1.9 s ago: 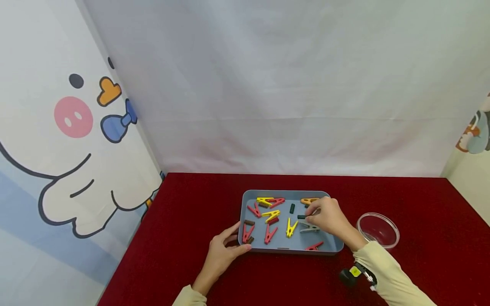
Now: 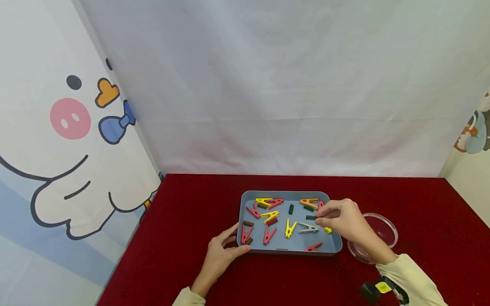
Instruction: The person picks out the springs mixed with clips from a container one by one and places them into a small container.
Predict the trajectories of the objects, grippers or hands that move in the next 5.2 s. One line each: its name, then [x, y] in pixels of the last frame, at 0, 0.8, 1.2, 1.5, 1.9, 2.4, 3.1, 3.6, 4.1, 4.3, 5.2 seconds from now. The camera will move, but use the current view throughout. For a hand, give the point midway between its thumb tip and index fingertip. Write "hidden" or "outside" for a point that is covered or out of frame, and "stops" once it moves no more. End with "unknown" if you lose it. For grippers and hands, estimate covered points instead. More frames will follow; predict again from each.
dark green coil spring: [311, 218] [318, 219] [324, 219] [328, 220] [334, 220] [344, 221] [355, 223] [365, 224] [370, 232] [371, 234] [369, 238]
right hand: [308, 216] [315, 216] [321, 218] [324, 219] [331, 219] [341, 220] [351, 220] [360, 221] [363, 224] [363, 226] [366, 227]

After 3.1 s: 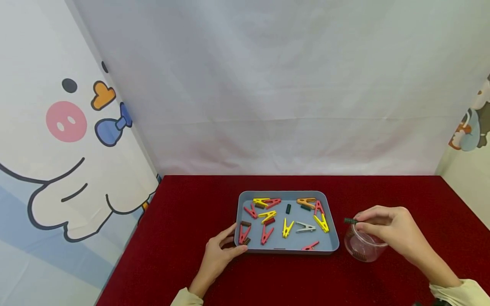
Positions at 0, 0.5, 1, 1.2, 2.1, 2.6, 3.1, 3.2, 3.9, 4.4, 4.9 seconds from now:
dark green coil spring: [351, 221] [361, 222] [366, 230] [367, 232] [365, 237] [355, 248] stops
right hand: [347, 219] [356, 219] [359, 222] [359, 225] [363, 225] [354, 218] [343, 214] [341, 213] [328, 208] [319, 207] [310, 207]

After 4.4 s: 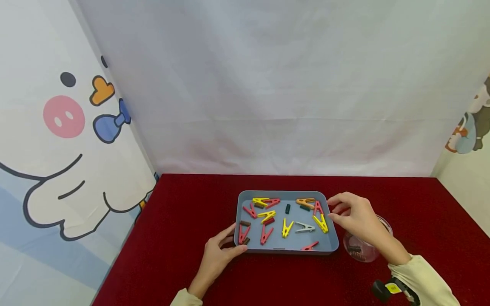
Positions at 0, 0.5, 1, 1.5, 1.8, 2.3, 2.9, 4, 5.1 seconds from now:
right hand: [320, 207] [310, 207] [305, 207] [298, 206] [295, 205] [291, 205] [286, 206] [280, 208] [286, 209]

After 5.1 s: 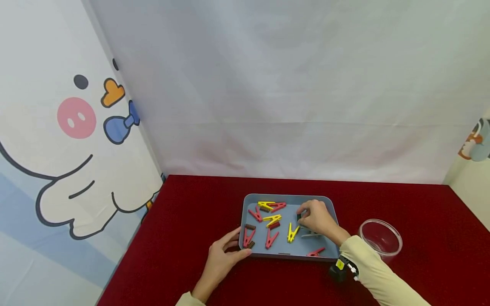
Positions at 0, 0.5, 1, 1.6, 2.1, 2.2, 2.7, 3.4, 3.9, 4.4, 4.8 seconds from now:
dark green coil spring: [299, 218] [299, 217] [301, 220] [305, 220] [308, 221] [308, 221] [311, 222] [315, 222] [318, 223] [322, 225] [325, 226]
right hand: [292, 213] [292, 215] [294, 215] [297, 217] [300, 218] [300, 218] [302, 219] [306, 219] [309, 219] [313, 221] [317, 222]

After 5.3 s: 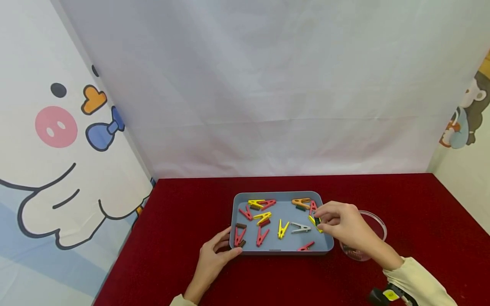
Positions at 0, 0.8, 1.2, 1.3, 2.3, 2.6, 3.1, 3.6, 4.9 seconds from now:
dark green coil spring: [318, 221] [327, 222] [330, 222] [332, 222] [342, 222] [345, 222] [351, 223] [359, 226] [347, 238]
right hand: [309, 218] [318, 218] [322, 219] [322, 219] [332, 219] [335, 218] [342, 219] [348, 222] [349, 216]

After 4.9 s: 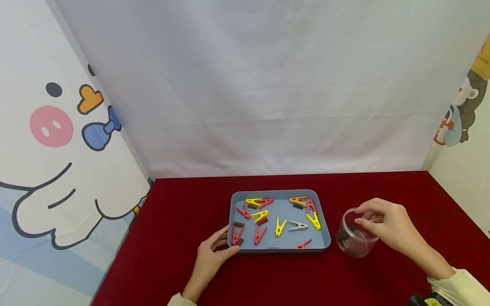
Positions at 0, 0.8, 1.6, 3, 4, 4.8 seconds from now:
right hand: [345, 214] [326, 205] [314, 201] [296, 200] [289, 202] [287, 206]

